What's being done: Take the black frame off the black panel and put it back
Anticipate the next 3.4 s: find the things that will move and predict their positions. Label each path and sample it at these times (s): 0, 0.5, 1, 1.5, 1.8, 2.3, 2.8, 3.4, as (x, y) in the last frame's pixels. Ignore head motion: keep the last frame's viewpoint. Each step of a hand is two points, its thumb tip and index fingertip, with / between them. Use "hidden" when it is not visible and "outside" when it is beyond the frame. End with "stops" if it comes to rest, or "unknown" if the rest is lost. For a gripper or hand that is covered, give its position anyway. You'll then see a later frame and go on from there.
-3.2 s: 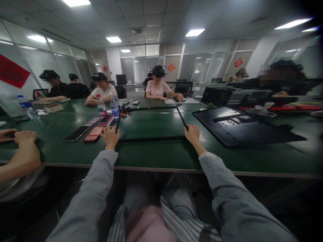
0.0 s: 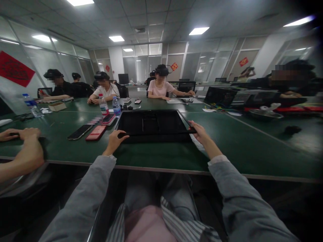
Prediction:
left hand: (128, 136)/(125, 134) (129, 140)/(126, 138) (120, 131)/(118, 128) (118, 130)/(117, 127) (118, 131)/(117, 128) (119, 130)/(117, 129) (118, 131)/(115, 131) (114, 128)/(115, 131)
right hand: (189, 123)/(188, 123) (186, 131)/(184, 126) (184, 130)/(184, 126) (185, 128)/(185, 124) (186, 129)/(184, 126) (185, 130)/(185, 127) (186, 131)/(185, 128) (184, 133)/(185, 129)

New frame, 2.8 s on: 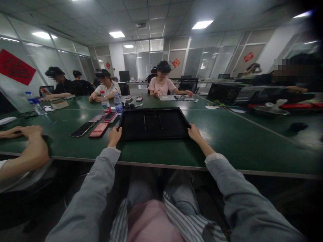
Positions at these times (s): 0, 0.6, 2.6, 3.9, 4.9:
black rectangular bezel frame: (153, 122) (153, 121) hidden (154, 111) (154, 125)
black laptop panel: (153, 124) (153, 123) hidden (244, 123) (244, 123)
left hand: (121, 128)/(118, 128) (116, 126)/(118, 128) (116, 127)/(116, 127) (117, 123)/(117, 122) (123, 130)/(123, 130)

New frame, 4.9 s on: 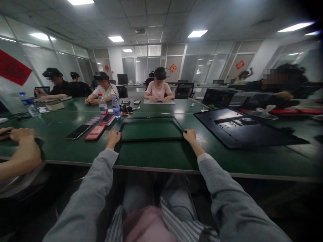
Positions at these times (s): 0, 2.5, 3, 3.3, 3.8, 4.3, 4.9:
black rectangular bezel frame: (151, 128) (152, 113) (149, 103) (150, 106) (157, 118) (157, 122) (153, 124)
black laptop panel: (239, 127) (228, 126) (189, 126) (156, 126) stops
left hand: (120, 133)/(120, 133) (128, 130)/(125, 130) (125, 127)/(123, 128) (125, 127)/(121, 127) (133, 132)/(130, 129) (138, 136)/(135, 134) (123, 127)/(121, 127)
right hand: (185, 133)/(185, 131) (227, 137)/(244, 135) unknown

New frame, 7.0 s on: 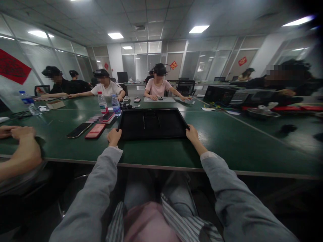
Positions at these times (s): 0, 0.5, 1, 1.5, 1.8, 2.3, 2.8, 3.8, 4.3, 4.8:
left hand: (120, 130)/(118, 130) (130, 124)/(123, 120) (143, 128)/(139, 123) (141, 128)/(140, 123) (141, 128)/(139, 123) (140, 128)/(140, 124) (126, 124)/(128, 119) (118, 127)/(118, 127) stops
right hand: (187, 129)/(187, 125) (181, 125)/(186, 120) (163, 128)/(168, 123) (164, 128)/(169, 123) (165, 128)/(168, 123) (166, 128)/(169, 123) (179, 125)/(177, 118) (187, 129)/(187, 123) (183, 126)/(188, 120) (176, 129)/(176, 123)

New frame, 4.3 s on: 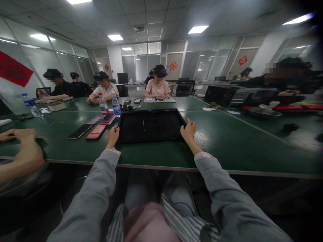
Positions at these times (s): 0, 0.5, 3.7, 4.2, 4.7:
black rectangular bezel frame: (152, 125) (152, 125) (234, 122) (214, 106) (155, 111)
black laptop panel: (152, 126) (152, 125) (234, 124) (240, 124) (240, 124)
right hand: (183, 127)/(188, 120) (176, 130)/(176, 123) (244, 127)/(270, 124) (210, 122)/(219, 111) (186, 120)/(192, 110)

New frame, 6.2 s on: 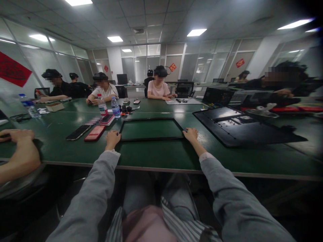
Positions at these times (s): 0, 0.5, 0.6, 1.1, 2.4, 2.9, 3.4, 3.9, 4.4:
black rectangular bezel frame: (151, 129) (155, 110) (156, 111) (151, 122) (152, 130) (154, 118) (145, 99) (151, 112) (151, 120)
black laptop panel: (238, 126) (238, 126) (238, 126) (238, 126) (237, 127) (203, 126) (176, 126) (154, 125) (154, 125)
left hand: (120, 134)/(120, 134) (119, 125)/(115, 119) (119, 125)/(114, 119) (118, 130)/(118, 127) (132, 141)/(129, 138) (129, 132)/(127, 131) (123, 125)/(121, 127) (126, 128)/(123, 128) (127, 134)/(125, 132)
right hand: (184, 131)/(186, 130) (191, 124)/(193, 121) (191, 124)/(193, 122) (186, 127)/(186, 127) (242, 134)/(266, 133) unknown

